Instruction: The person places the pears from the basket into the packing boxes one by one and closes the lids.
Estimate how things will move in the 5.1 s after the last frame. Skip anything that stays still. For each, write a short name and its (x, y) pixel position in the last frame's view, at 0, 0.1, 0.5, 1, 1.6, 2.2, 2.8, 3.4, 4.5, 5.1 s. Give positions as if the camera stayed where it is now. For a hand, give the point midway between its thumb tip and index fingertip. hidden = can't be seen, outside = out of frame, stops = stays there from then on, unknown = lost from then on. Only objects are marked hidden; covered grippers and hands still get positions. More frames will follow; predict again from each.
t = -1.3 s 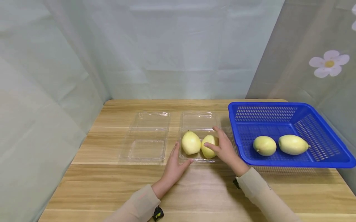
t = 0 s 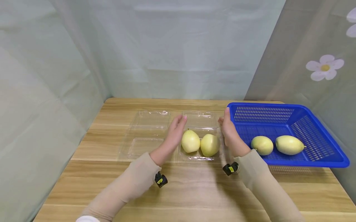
left hand: (177, 115) (179, 112) (177, 107) (172, 102) (169, 106) (170, 109) (170, 109) (169, 108) (173, 109) (173, 114)

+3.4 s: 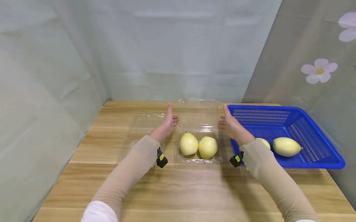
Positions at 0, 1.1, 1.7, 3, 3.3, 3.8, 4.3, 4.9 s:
clear plastic clamshell box: (199, 133) (199, 136) (199, 138) (199, 144) stops
left hand: (168, 110) (171, 111) (172, 116) (173, 138) (173, 142) (175, 147) (174, 153) (175, 157)
right hand: (218, 111) (216, 116) (217, 119) unknown

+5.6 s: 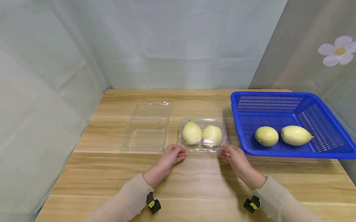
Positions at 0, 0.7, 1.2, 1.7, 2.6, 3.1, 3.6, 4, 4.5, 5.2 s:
yellow pear: (212, 136) (212, 136) (212, 136) (212, 136) (212, 136) (212, 131) (211, 128) stops
clear plastic clamshell box: (202, 135) (202, 135) (202, 135) (202, 135) (203, 135) (203, 131) (202, 127) stops
left hand: (177, 149) (178, 148) (178, 148) (178, 148) (178, 148) (179, 144) (179, 140) (180, 138) (180, 138) (181, 142)
right hand: (217, 146) (218, 147) (218, 148) (218, 149) (218, 148) (218, 144) (216, 139) (215, 138) (216, 137) (212, 143)

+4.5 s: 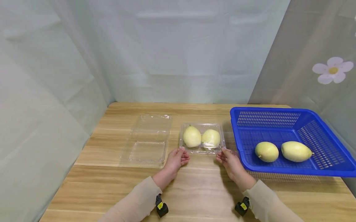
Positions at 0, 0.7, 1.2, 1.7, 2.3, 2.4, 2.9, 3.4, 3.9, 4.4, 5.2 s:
left hand: (179, 151) (181, 155) (184, 152) (170, 137) (146, 130) (142, 129) (124, 130) (116, 137) (115, 143) (117, 147) (121, 149)
right hand: (216, 150) (212, 156) (209, 152) (219, 140) (243, 133) (245, 134) (250, 138) (254, 142) (259, 147) stops

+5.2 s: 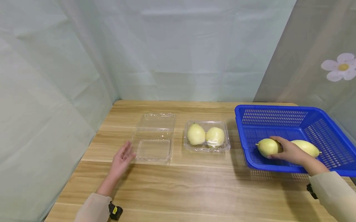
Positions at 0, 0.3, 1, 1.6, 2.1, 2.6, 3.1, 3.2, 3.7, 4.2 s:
yellow pear: (270, 148) (270, 149) (269, 149) (268, 148) (268, 149) (268, 149) (269, 147) (270, 146) (273, 143) (272, 140)
right hand: (263, 148) (263, 149) (262, 149) (262, 149) (263, 149) (263, 149) (264, 148) (265, 147) (268, 144) (267, 140)

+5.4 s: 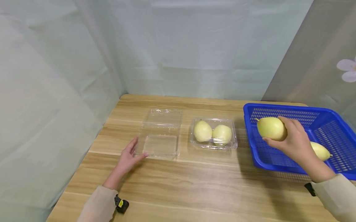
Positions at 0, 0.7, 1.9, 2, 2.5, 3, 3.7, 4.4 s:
yellow pear: (272, 129) (255, 127) (203, 127) (200, 127) (184, 125) (173, 122) (158, 133) (154, 139)
right hand: (267, 129) (250, 128) (197, 128) (194, 127) (179, 126) (167, 122) (152, 135) (147, 142)

